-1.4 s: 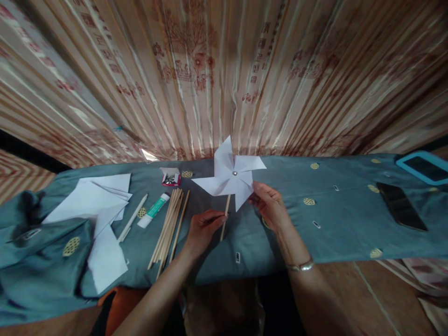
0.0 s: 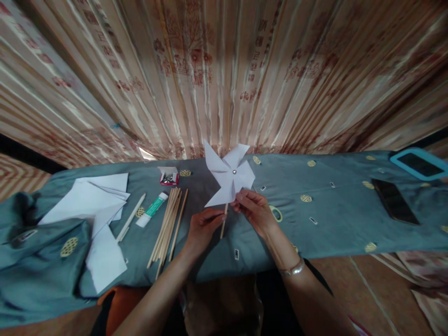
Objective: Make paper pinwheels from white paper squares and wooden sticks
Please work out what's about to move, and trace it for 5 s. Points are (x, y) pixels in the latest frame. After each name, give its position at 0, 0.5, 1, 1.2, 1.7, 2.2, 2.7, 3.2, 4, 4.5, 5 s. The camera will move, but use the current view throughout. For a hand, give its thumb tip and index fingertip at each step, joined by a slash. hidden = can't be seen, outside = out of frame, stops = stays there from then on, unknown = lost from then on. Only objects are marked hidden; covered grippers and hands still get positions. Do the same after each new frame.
white paper pinwheel on a stick: (232, 177) (235, 179) (238, 183) (243, 183) (300, 162) (304, 169) (297, 169) (299, 170) (299, 170) (298, 168) (311, 167)
left hand: (228, 216)/(227, 216) (229, 218)/(230, 217) (234, 223)/(235, 219) (236, 227)/(236, 221) (234, 238)/(236, 235) (234, 241)/(238, 240) (236, 245)/(239, 245) (241, 248)/(241, 258) (217, 245)/(222, 245) (221, 252)/(226, 255) (221, 253)/(226, 258)
right hand: (237, 195)/(236, 199) (232, 202)/(235, 207) (229, 212)/(228, 216) (233, 212)/(233, 217) (290, 188)/(289, 193) (306, 186)/(308, 188) (303, 183)/(308, 186) (278, 205)/(278, 208) (277, 190)/(275, 191) (310, 187)/(312, 190) (317, 184)/(321, 189)

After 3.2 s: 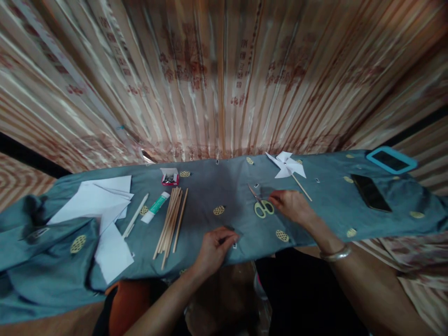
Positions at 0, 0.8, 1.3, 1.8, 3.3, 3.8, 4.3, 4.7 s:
white paper pinwheel on a stick: (288, 167) (288, 167) (288, 167) (298, 166) (290, 164) stops
white pen: (136, 216) (136, 216) (136, 216) (136, 216) (98, 214) (102, 232) (116, 235) (128, 238)
green and white glue stick: (155, 207) (155, 207) (155, 207) (155, 207) (155, 207) (155, 207) (159, 213) (163, 218)
left hand: (238, 236)/(239, 245) (217, 234)/(222, 234) (221, 240)/(225, 243) (221, 242)/(226, 247) (239, 258)/(246, 246) (251, 259)/(253, 240) (255, 264)/(255, 238) (255, 260)/(255, 241)
right hand: (270, 198)/(271, 202) (269, 185)/(268, 187) (299, 184)/(302, 186) (305, 180)/(309, 185) (118, 205)/(119, 210) (98, 247)/(101, 244) unknown

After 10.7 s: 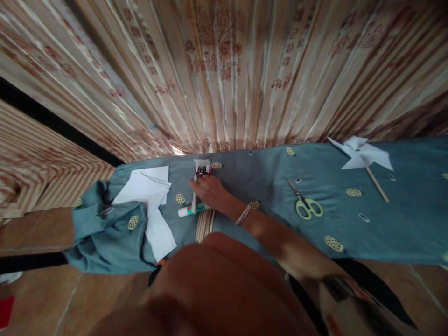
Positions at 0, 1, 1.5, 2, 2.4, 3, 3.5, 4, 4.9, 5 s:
white paper square: (142, 189) (142, 189) (142, 189) (142, 189) (141, 188) (144, 179) (266, 206) (279, 208) (289, 214) (285, 214)
right hand: (198, 188)/(194, 186) (266, 203)/(259, 192) (266, 200)/(259, 191) (261, 204)/(251, 198) (260, 204)/(251, 197) (260, 202)/(252, 195) (292, 200)/(289, 185) (302, 207)/(294, 198) (291, 227)/(290, 230) (290, 224)/(290, 229)

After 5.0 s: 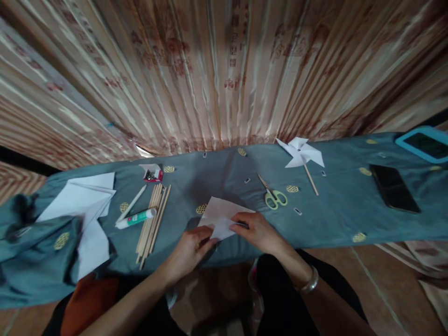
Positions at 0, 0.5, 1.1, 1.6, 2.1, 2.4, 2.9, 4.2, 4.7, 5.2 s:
white paper square: (224, 217) (217, 216) stops
left hand: (220, 238)/(221, 239) (211, 235)/(212, 213) (208, 236)/(213, 221) (207, 235)/(213, 221) (208, 235)/(213, 221) (208, 235)/(212, 221) (206, 233)/(210, 219) (221, 248)/(223, 228) stops
right hand: (231, 226)/(232, 231) (229, 213)/(227, 214) (226, 207)/(225, 210) (226, 206)/(225, 209) (226, 205)/(226, 209) (225, 206)/(226, 209) (225, 205)/(226, 209) (224, 205)/(223, 200) (226, 222)/(230, 199) (226, 221)/(235, 199)

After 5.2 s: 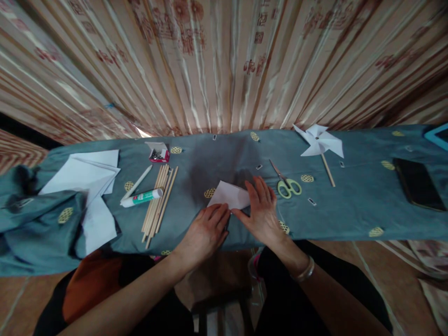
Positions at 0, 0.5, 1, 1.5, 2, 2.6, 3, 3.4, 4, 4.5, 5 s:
white paper square: (227, 197) (227, 198) (227, 198) (227, 197) (227, 197) (227, 197) (229, 198) (230, 198) (228, 201) (228, 200) (230, 206)
right hand: (234, 206)/(244, 183) (243, 194)/(244, 195) (243, 194)/(243, 197) (243, 194)/(244, 197) (232, 206)/(239, 184) (238, 204)/(243, 186) (244, 202)/(251, 183) (255, 198)/(257, 182) (262, 198)/(260, 185) (269, 198)/(261, 185) (243, 198)/(243, 191)

